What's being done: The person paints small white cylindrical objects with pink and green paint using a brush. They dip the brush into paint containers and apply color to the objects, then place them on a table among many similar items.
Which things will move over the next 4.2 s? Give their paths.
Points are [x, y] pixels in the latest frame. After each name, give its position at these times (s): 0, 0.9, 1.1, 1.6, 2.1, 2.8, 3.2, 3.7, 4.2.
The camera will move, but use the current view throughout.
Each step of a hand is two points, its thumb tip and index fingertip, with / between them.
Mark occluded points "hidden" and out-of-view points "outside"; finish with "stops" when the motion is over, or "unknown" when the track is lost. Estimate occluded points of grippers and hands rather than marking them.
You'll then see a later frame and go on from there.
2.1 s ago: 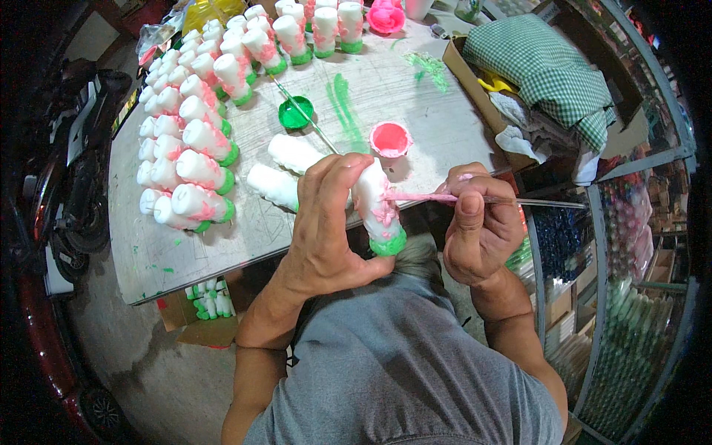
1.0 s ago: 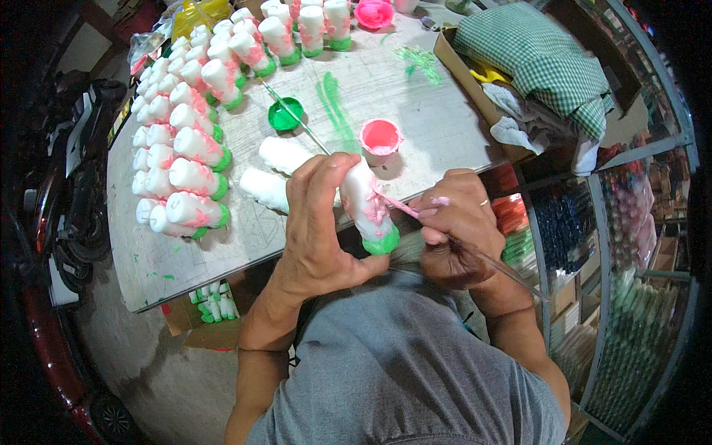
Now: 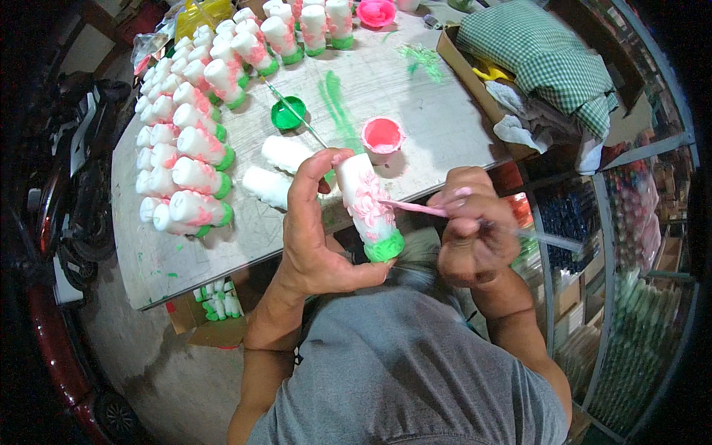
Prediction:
pink-tipped paintbrush: [481, 222] [484, 221] [477, 200] [488, 222] [445, 157] [416, 134] [284, 20] [261, 38] [261, 37]
white candle with green base and pink flowers: [369, 208] [370, 203] [371, 204] [369, 202] [391, 242] [376, 205] [255, 36] [252, 69] [249, 71]
left hand: [380, 249]/[329, 153] [382, 250]/[326, 149] [381, 250]/[329, 150] [382, 247]/[333, 148] [388, 272]/[365, 216] [359, 225]/[347, 200] [311, 194]/[253, 149] [316, 219]/[283, 187] [327, 211]/[237, 157]
right hand: [450, 220]/[452, 203] [464, 224]/[462, 209] [466, 206]/[458, 193] [476, 223]/[473, 204] [423, 215]/[419, 173] [392, 215]/[384, 145] [259, 32]/outside [248, 61]/[252, 36] [247, 65]/[253, 34]

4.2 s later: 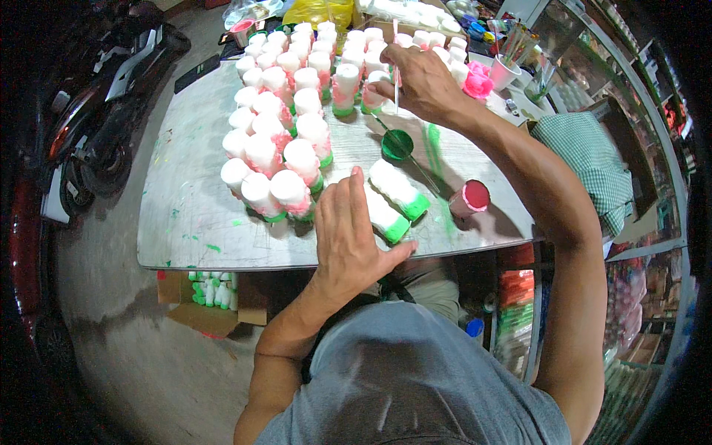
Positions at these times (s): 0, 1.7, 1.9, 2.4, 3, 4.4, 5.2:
pink-tipped paintbrush: [396, 67] [546, 220] [547, 219] [506, 227] [518, 222] [499, 225] [532, 266]
white candle with green base: [382, 216] [448, 224] [450, 228] [472, 253] [483, 260] [471, 255] [458, 248]
left hand: [405, 241]/[357, 165] [442, 260]/[433, 174] [442, 267]/[431, 177] [452, 306]/[429, 169] [447, 327]/[424, 177] [444, 292]/[445, 187] [437, 279]/[440, 193]
right hand: [375, 85]/[389, 59] [543, 211]/[539, 211] [562, 216]/[552, 216] [471, 311]/[492, 220] [476, 320]/[509, 216] [464, 301]/[488, 217] [531, 270]/[523, 254]

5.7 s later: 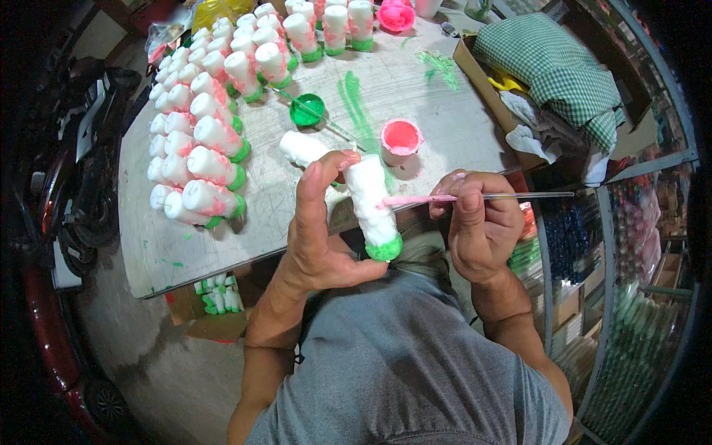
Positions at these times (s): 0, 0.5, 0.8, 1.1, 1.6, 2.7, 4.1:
pink-tipped paintbrush: [476, 197] [473, 193] [476, 197] [475, 198] [483, 217] [457, 276] [461, 269]
left hand: [382, 253]/[316, 158] [386, 254]/[315, 163] [389, 257]/[321, 165] [390, 258]/[322, 166] [391, 254]/[322, 161] [391, 240]/[338, 154] [387, 236]/[354, 163]
right hand: [465, 200]/[453, 192] [470, 190]/[454, 184] [470, 195]/[454, 189] [470, 194]/[454, 190] [467, 212]/[461, 206] [415, 268]/[425, 250] [414, 255]/[426, 240]

